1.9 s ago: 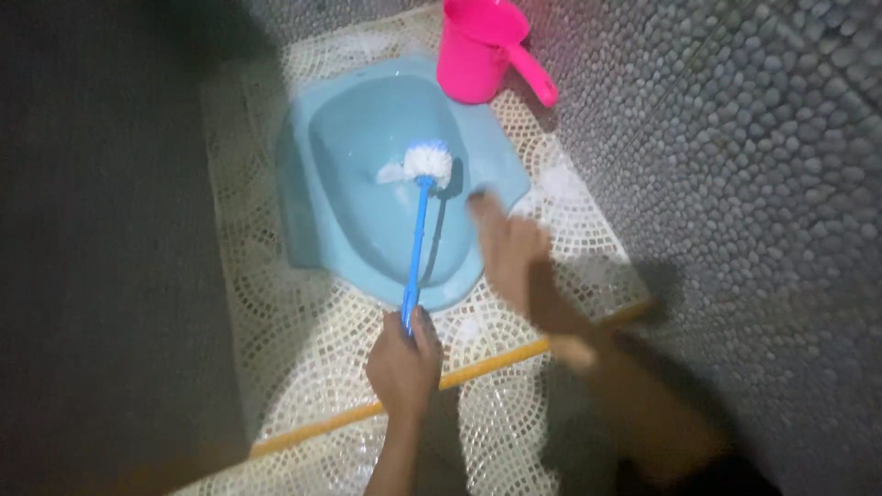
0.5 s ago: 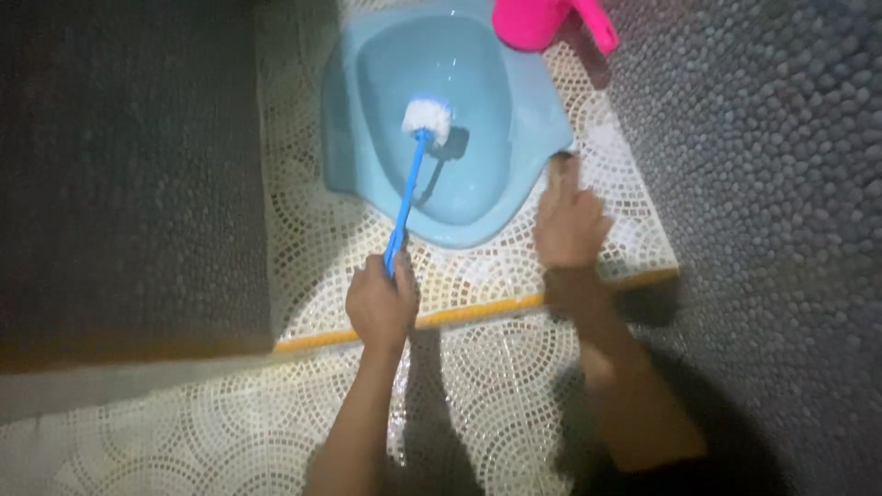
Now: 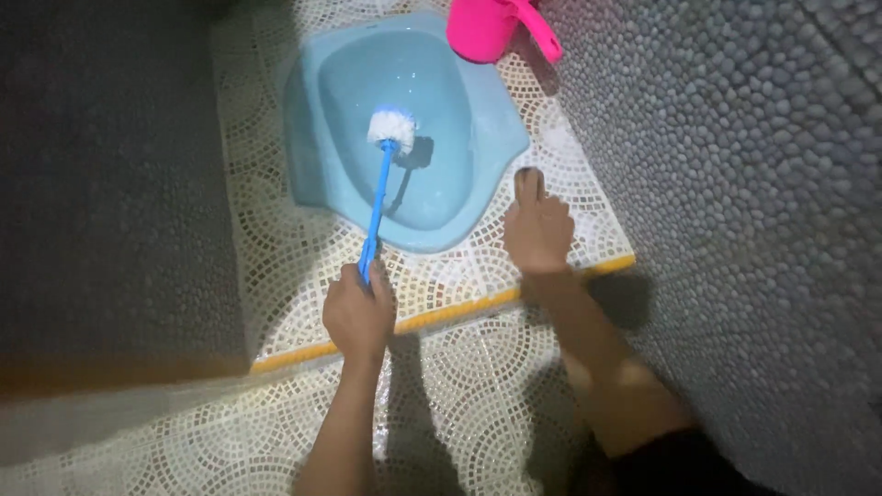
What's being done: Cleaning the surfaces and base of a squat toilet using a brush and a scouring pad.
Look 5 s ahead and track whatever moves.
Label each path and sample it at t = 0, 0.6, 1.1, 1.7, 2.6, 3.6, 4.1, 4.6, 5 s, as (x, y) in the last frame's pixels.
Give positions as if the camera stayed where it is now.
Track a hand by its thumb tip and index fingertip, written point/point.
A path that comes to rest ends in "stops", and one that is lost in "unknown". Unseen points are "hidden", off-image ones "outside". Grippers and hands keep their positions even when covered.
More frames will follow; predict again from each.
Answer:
blue long-handled toilet brush: (379, 197) (383, 202) (384, 196) (381, 185) (383, 191) (388, 186) stops
wooden scrub brush with white bristles: (531, 200) (602, 223) (573, 148) (541, 93) (537, 127) (550, 104) (544, 81) (545, 83) (568, 140)
left hand: (377, 267)/(365, 282) (381, 268)/(367, 287) (380, 266)/(366, 282) (375, 264)/(363, 271) (375, 260)/(365, 268) (382, 254)/(370, 262) (385, 253)/(376, 259) (385, 255)/(373, 267) (387, 258)/(375, 272)
right hand: (511, 206)/(533, 177) (598, 225)/(600, 193) (561, 152)/(558, 131) (530, 92)/(529, 78) (531, 163)/(534, 144) (536, 112)/(536, 96) (532, 79)/(533, 70) (536, 98)/(532, 80) (558, 139)/(556, 121)

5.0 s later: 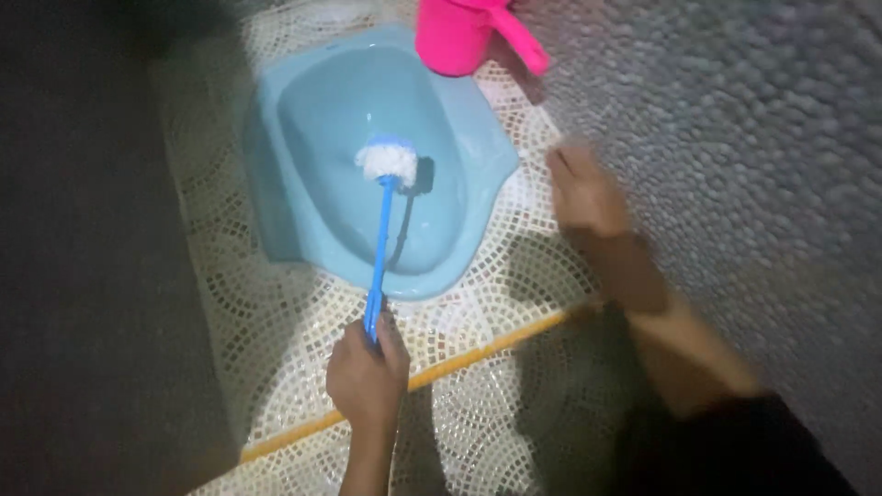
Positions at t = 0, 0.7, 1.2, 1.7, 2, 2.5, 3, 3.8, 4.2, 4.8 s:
wooden scrub brush with white bristles: (569, 172) (522, 243) (497, 280) (556, 182) (605, 235) (494, 280) (563, 196) (500, 259) (502, 247) (498, 250)
right hand: (558, 172)/(554, 152) (525, 253)/(535, 226) (493, 277)/(501, 239) (546, 192)/(540, 159) (589, 246)/(585, 208) (494, 259)/(493, 245) (543, 213)/(550, 198) (485, 258)/(493, 235) (479, 254)/(501, 215) (471, 256)/(498, 219)

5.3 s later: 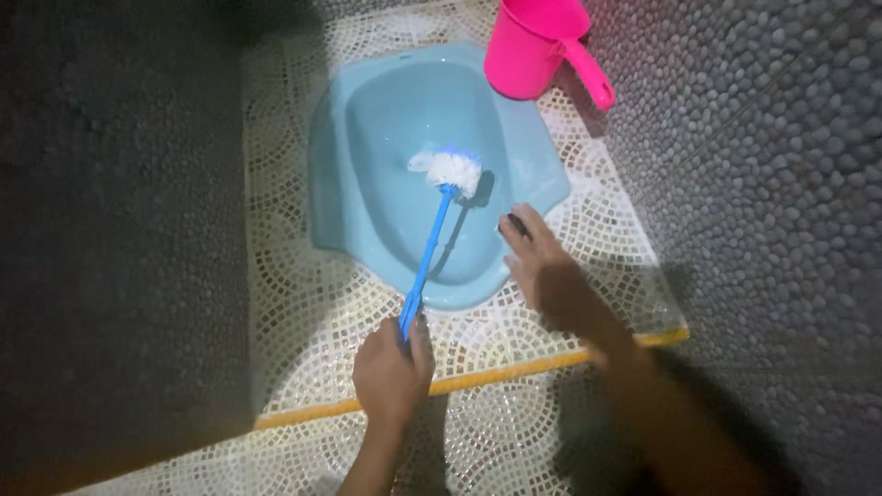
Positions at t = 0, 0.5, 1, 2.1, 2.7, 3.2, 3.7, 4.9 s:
blue long-handled toilet brush: (433, 241) (431, 239) (434, 243) (503, 318) (506, 273) (510, 281) (511, 264) (519, 271)
wooden scrub brush with white bristles: (525, 237) (491, 276) (524, 283) (648, 242) stops
left hand: (416, 321)/(404, 338) (416, 319)/(402, 337) (418, 320)/(404, 336) (462, 406)/(456, 393) (459, 339)/(448, 334) (476, 354)/(461, 351) (455, 316)/(456, 343) (479, 331)/(462, 327)
right hand: (505, 252)/(508, 211) (492, 279)/(478, 241) (509, 270)/(513, 224) (538, 231)/(534, 225) (555, 188)/(559, 193) (561, 190)/(563, 187) (572, 194)/(573, 194) (579, 174)/(578, 189)

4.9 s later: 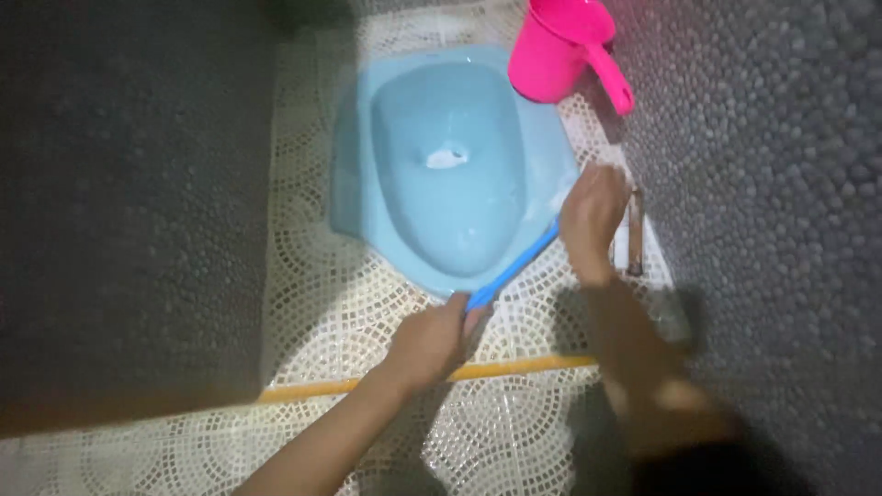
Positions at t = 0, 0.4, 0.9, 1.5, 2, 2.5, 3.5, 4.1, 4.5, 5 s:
blue long-handled toilet brush: (524, 259) (500, 262) (506, 286) (527, 231) (520, 232) (516, 250) (502, 326) (549, 266) (483, 307) (510, 320)
left hand: (482, 313)/(465, 310) (467, 317)/(456, 319) (463, 347)/(456, 346) (491, 277)/(472, 284) (485, 291)/(467, 302) (474, 323)/(460, 311) (458, 392)/(461, 372) (565, 353)/(566, 350) (456, 322)/(452, 313) (414, 254)/(414, 256)
right hand: (588, 166)/(586, 182) (568, 177)/(572, 180) (566, 199)/(572, 204) (585, 174)/(601, 169) (574, 145)/(575, 159) (564, 158)/(561, 176) (528, 233)/(532, 242) (548, 190)/(573, 170) (463, 294)/(476, 308) (457, 315)/(471, 302)

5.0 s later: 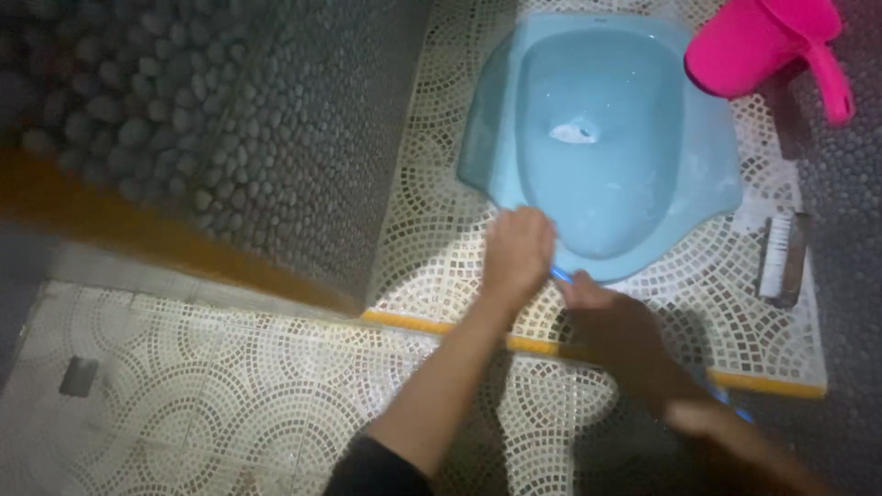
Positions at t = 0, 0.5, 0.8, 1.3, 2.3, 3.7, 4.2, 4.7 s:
blue long-handled toilet brush: (627, 324) (650, 338) (590, 237) (579, 236) (634, 291) (613, 315) (588, 320) (545, 275)
left hand: (550, 228)/(546, 230) (554, 249)/(547, 251) (492, 151)/(485, 155) (488, 160)/(482, 163) (529, 222)/(523, 225) (442, 262)/(436, 245) (446, 257)/(431, 243) (458, 259)/(439, 239)
right hand: (565, 302)/(581, 294) (589, 315)/(602, 312) (524, 215)/(548, 218) (514, 212)/(537, 214) (571, 275)/(585, 271) (562, 299)/(572, 273) (530, 298)/(526, 275) (497, 252)/(519, 257)

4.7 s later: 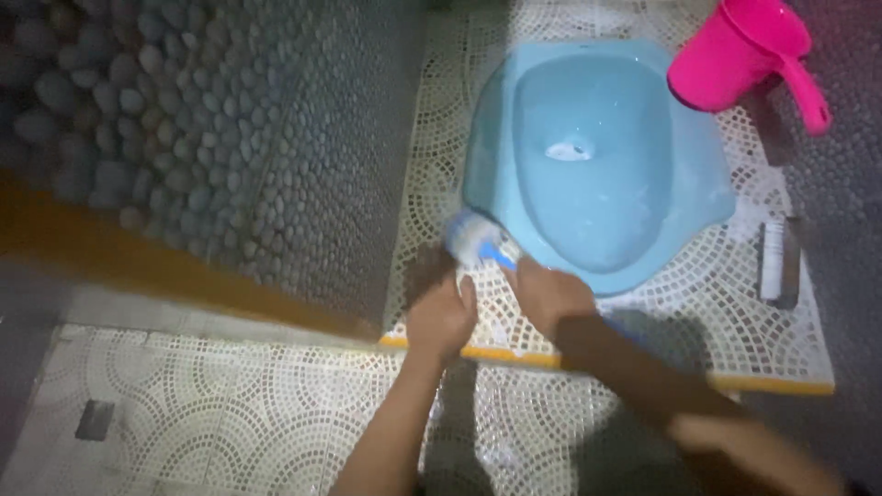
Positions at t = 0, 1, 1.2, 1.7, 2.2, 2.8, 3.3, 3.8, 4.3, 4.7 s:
blue long-handled toilet brush: (555, 291) (560, 128) (530, 146) (533, 135) (522, 172) (556, 188) (546, 219) (517, 246) (506, 356) (514, 346)
left hand: (469, 280)/(449, 262) (493, 210)/(453, 185) (483, 214)/(456, 183) (483, 214)/(457, 182) (484, 213)/(463, 184) (479, 295)/(452, 257) (459, 311)/(415, 284) (451, 309)/(429, 286) (420, 363)/(411, 345) (412, 368)/(401, 341)
right hand: (507, 271)/(528, 275) (522, 104)/(534, 118) (503, 138)/(501, 135) (508, 109)/(514, 117) (475, 159)/(481, 161) (498, 192)/(510, 190) (491, 205)/(514, 207) (462, 225)/(477, 225) (472, 349)/(451, 301) (489, 347)/(464, 301)

